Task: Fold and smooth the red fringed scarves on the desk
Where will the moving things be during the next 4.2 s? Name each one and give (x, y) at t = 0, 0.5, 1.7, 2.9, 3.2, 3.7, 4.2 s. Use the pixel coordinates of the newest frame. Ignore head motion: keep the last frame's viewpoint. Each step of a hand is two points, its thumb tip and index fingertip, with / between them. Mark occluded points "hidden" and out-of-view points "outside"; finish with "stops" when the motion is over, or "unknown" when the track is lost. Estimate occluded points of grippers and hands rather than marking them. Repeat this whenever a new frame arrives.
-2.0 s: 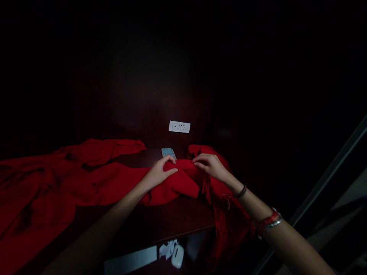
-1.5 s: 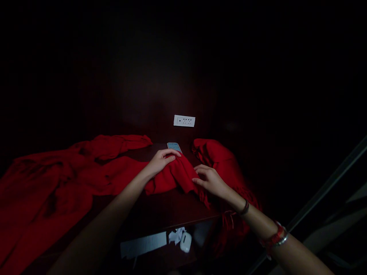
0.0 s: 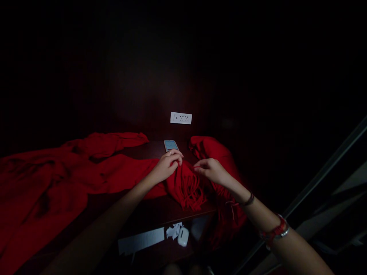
red fringed scarf: (133, 173) (132, 174) (132, 173) (132, 173) (157, 175) (150, 173) (169, 170)
left hand: (177, 163)/(180, 166) (182, 162)/(178, 165) (186, 167)/(189, 161) (184, 168)/(184, 162) (178, 157)/(180, 154) (220, 169)/(215, 155) (198, 138)/(197, 140)
right hand: (195, 168)/(193, 167) (194, 174)/(188, 173) (191, 167)/(189, 168) (205, 157)/(202, 158) (223, 145)/(220, 145) (225, 132)/(219, 131) (232, 121)/(227, 126)

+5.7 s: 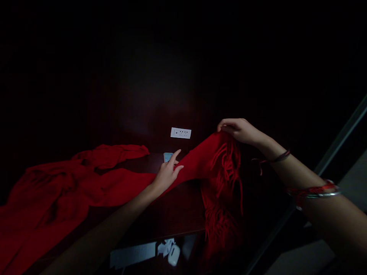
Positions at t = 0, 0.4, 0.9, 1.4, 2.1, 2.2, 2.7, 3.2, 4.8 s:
red fringed scarf: (138, 186) (135, 188) (132, 187) (133, 187) (131, 190) (132, 192) (139, 195) (128, 190) (137, 173)
left hand: (182, 165)/(180, 150) (184, 175)/(184, 162) (179, 174)/(183, 173) (176, 171)/(177, 165) (175, 180)/(179, 174) (172, 181)/(174, 171) (157, 172)/(159, 168) (160, 174)/(166, 174) (111, 159)/(108, 161)
right hand: (223, 128)/(217, 132) (225, 138)/(217, 142) (219, 141)/(218, 142) (223, 137)/(223, 139) (231, 126)/(231, 128) (232, 127)/(231, 128) (229, 132)/(228, 134) (236, 121)/(235, 123) (221, 145)/(221, 147)

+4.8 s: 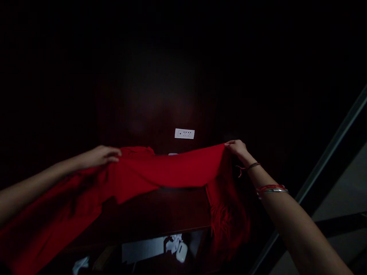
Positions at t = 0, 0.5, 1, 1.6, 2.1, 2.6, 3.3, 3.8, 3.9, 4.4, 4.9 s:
red fringed scarf: (146, 173) (149, 163) (151, 165) (151, 195) (156, 198) (155, 196) (155, 172) (145, 155) (144, 155) (150, 174) (155, 175)
right hand: (225, 145)/(224, 147) (226, 140)/(225, 141) (223, 147)/(222, 146) (238, 195)/(237, 198) (215, 173)/(210, 171) (218, 169)/(218, 168) (225, 153)/(225, 154) (229, 141)/(228, 143) (231, 143)/(229, 145) (222, 152)/(220, 153) (196, 180)/(193, 174)

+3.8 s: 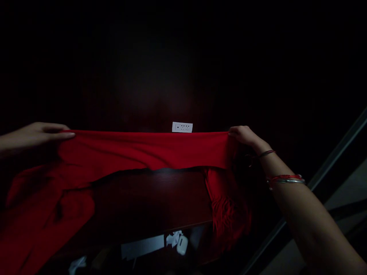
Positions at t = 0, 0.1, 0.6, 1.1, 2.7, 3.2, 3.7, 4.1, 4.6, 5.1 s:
red fringed scarf: (140, 150) (138, 150) (146, 170) (152, 171) (124, 197) (135, 205) (122, 189) (137, 196) (150, 183) (147, 181)
right hand: (230, 133)/(229, 135) (232, 135)/(230, 138) (222, 145)/(220, 146) (196, 175)/(192, 169) (175, 178)/(174, 170) (179, 180)/(179, 174) (188, 170)/(188, 169) (205, 152)/(204, 154) (232, 135)/(230, 135) unknown

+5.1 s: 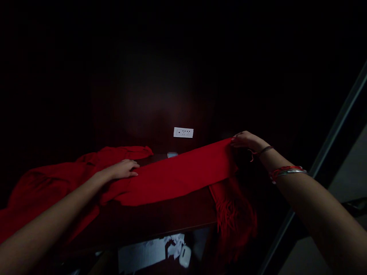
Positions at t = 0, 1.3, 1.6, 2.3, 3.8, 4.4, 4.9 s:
red fringed scarf: (149, 183) (157, 158) (152, 191) (158, 194) (161, 193) stops
left hand: (139, 174)/(139, 172) (134, 162)/(136, 163) (127, 203)/(124, 207) (160, 187)/(155, 177) unknown

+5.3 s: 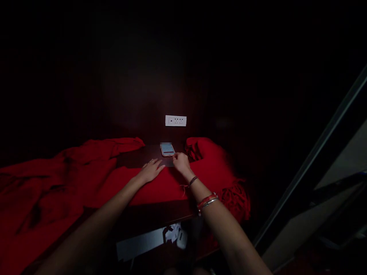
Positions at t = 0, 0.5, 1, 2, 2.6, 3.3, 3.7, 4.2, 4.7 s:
red fringed scarf: (152, 188) (145, 189) (141, 188) (146, 187) (148, 185) (151, 185) stops
left hand: (165, 166)/(162, 161) (152, 170)/(152, 167) (149, 171)/(151, 163) (150, 175)/(149, 167) unknown
right hand: (176, 157)/(173, 158) (166, 166)/(163, 166) (154, 190)/(156, 177) (174, 179)/(174, 172) (180, 182)/(180, 175) (183, 178)/(181, 168) (217, 169)/(218, 161) (171, 195)/(170, 183) (178, 196)/(176, 195)

